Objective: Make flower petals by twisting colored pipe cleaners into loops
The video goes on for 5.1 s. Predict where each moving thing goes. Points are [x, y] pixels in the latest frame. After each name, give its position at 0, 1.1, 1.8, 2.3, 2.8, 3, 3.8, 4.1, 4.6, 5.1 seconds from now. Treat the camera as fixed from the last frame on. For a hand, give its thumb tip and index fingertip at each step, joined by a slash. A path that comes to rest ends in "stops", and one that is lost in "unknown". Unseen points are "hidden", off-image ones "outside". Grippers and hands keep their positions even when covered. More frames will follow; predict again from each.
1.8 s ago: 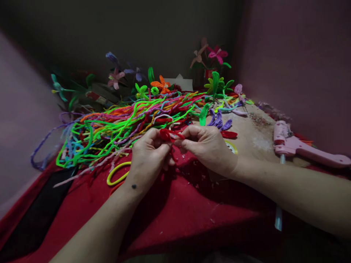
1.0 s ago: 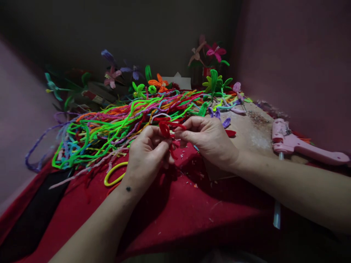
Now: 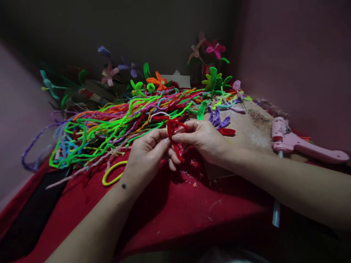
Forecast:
red pipe cleaner petal: [172, 133] [177, 135] [174, 137] [173, 145] [171, 149] [172, 148] [171, 145] [173, 137] [184, 115] [183, 123]
left hand: [177, 141]/[177, 138] [168, 144]/[167, 147] [175, 150]/[176, 140] [174, 141]/[175, 136] [170, 142]/[168, 149] [172, 142]/[171, 149] [170, 137]/[170, 142] [170, 149]/[173, 154] [167, 135]/[166, 142] [190, 145]/[184, 152]
right hand: [172, 138]/[179, 139] [170, 137]/[177, 139] [172, 145]/[174, 140] [172, 151]/[175, 150] [170, 155]/[175, 163] [171, 153]/[173, 161] [171, 149]/[178, 156] [174, 144]/[180, 149] [180, 121]/[187, 129] [177, 131]/[179, 135]

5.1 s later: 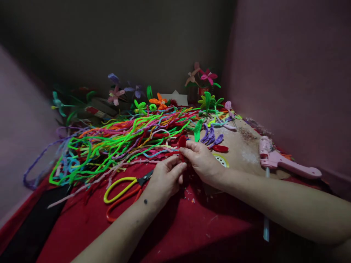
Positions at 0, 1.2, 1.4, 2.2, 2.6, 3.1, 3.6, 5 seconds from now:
red pipe cleaner petal: [183, 143] [181, 150] [182, 150] [179, 157] [181, 148] [179, 155] [185, 150] [220, 148]
left hand: [189, 163]/[184, 170] [173, 156]/[171, 156] [173, 157]/[172, 159] [173, 163]/[169, 171] [169, 163]/[173, 162] [177, 168]/[177, 182] [178, 161]/[178, 174] [207, 193]/[218, 187]
right hand: [178, 150]/[179, 154] [172, 159]/[173, 160] [173, 158]/[177, 163] [175, 159]/[175, 165] [174, 158]/[184, 160] [174, 166]/[175, 169] [172, 156]/[178, 163] unknown

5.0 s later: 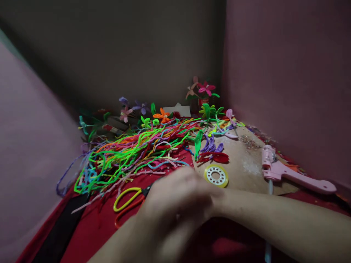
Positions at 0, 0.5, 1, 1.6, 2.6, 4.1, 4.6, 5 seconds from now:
long red pipe cleaner: hidden hidden hidden hidden [153, 157] [165, 169] [168, 164] [165, 164]

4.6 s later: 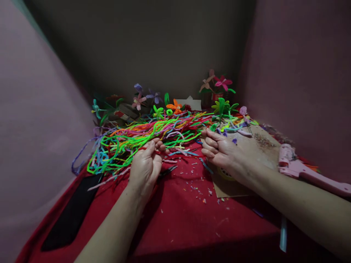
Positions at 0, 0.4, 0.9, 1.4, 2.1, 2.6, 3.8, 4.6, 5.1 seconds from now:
long red pipe cleaner: [184, 151] [181, 151] [185, 143] [192, 146] [204, 138] [207, 141] [202, 142] [203, 143] [200, 147]
scissors with yellow and orange handles: [163, 174] [163, 174] [163, 174] [163, 174] [163, 174] [163, 174] [147, 185] [163, 180] [165, 178]
left hand: [154, 142]/[157, 139] [146, 139]/[155, 138] [144, 143]/[147, 139] [166, 145]/[168, 141] [185, 158]/[188, 163] [185, 160]/[187, 168] [144, 189]/[145, 180] [148, 187]/[162, 173] [149, 184]/[164, 170]
right hand: [205, 129]/[206, 133] [206, 130]/[206, 131] [207, 124]/[207, 124] [191, 145]/[188, 149] [187, 156]/[190, 159] [188, 157]/[191, 163] [194, 154]/[194, 156] [194, 161]/[195, 163] [194, 163]/[198, 162]

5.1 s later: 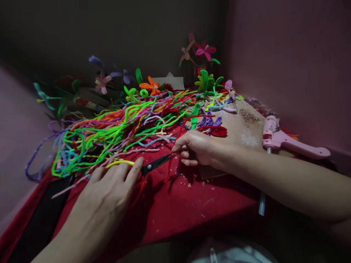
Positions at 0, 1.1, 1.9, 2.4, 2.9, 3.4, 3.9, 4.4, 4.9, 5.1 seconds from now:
long red pipe cleaner: [180, 131] [178, 136] [174, 141] [172, 143] [171, 140] [167, 138] [179, 119] [186, 116] [172, 104] [195, 117]
scissors with yellow and orange handles: [143, 172] [144, 178] [144, 178] [148, 176] [136, 168] [146, 153] [141, 155] [142, 156] stops
left hand: [120, 183]/[141, 162] [121, 185]/[138, 176] [119, 183]/[139, 171] [128, 182]/[145, 169] [143, 178]/[146, 166] [167, 155]/[160, 145] [161, 160]/[160, 164] [162, 160]/[165, 164] [160, 159]/[165, 166] [161, 158]/[166, 161]
right hand: [174, 150]/[178, 148] [175, 153]/[178, 151] [175, 159]/[176, 158] [174, 164]/[180, 163] [170, 157]/[175, 157] [164, 155]/[171, 158] [160, 153]/[163, 155] [161, 150]/[164, 153] [159, 148]/[163, 150] [159, 146]/[165, 149]

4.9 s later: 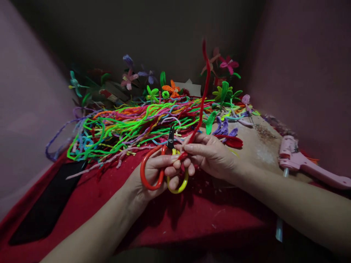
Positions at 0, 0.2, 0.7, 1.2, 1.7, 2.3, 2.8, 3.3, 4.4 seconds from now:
long red pipe cleaner: [202, 108] [223, 123] [216, 112] [208, 115] [203, 119] [197, 126] [196, 127] [205, 114] [176, 128]
scissors with yellow and orange handles: [168, 153] [168, 153] [170, 154] [169, 155] [170, 159] [169, 160] [170, 161] [152, 153] [132, 158]
left hand: [180, 158]/[184, 166] [181, 157]/[184, 161] [166, 161]/[176, 146] [165, 162]/[175, 147] [167, 165]/[178, 154] [162, 168]/[174, 154] [161, 167]/[172, 156] [150, 157]/[153, 152] [178, 124]/[174, 124]
right hand: [184, 147]/[186, 150] [186, 145]/[188, 149] [191, 137]/[190, 140] [192, 139]/[192, 144] [190, 139]/[197, 148] [190, 141]/[192, 150] [190, 143]/[192, 148] [191, 133]/[191, 140] [192, 132]/[185, 139]

